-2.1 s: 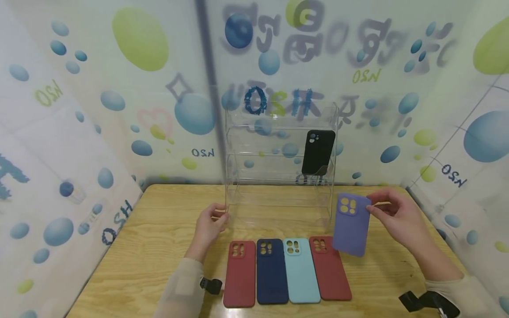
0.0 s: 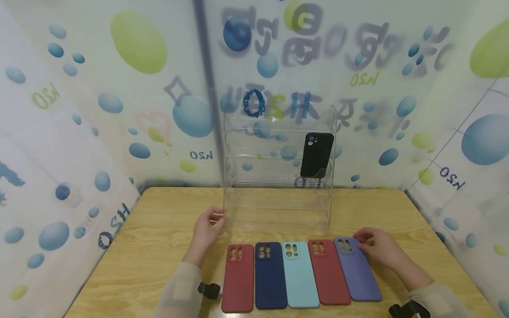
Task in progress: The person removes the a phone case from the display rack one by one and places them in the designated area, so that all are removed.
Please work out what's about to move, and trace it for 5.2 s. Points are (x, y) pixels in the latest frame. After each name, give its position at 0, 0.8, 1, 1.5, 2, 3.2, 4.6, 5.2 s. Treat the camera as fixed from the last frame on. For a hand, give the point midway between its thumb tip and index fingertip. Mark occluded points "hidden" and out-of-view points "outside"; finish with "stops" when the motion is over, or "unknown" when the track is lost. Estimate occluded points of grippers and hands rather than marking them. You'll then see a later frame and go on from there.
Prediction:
black phone case: (317, 155) (317, 155) (317, 155) (317, 155) (316, 155) (307, 156) (353, 202) (383, 242)
right hand: (352, 241) (342, 202) (340, 183) (330, 149) (326, 140) (318, 145) (366, 183) (389, 217)

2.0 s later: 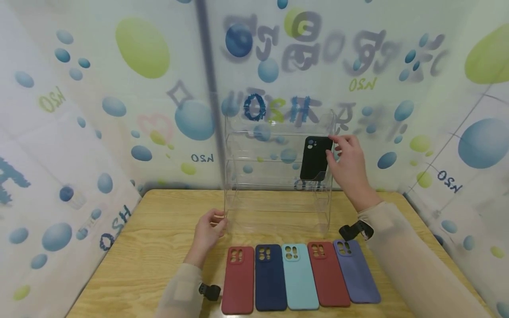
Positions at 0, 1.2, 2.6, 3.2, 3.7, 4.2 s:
black phone case: (316, 158) (307, 159) (352, 204) (382, 243) (386, 263) (385, 271)
right hand: (325, 143) (318, 147) (365, 186) (388, 219) (385, 234) (379, 243)

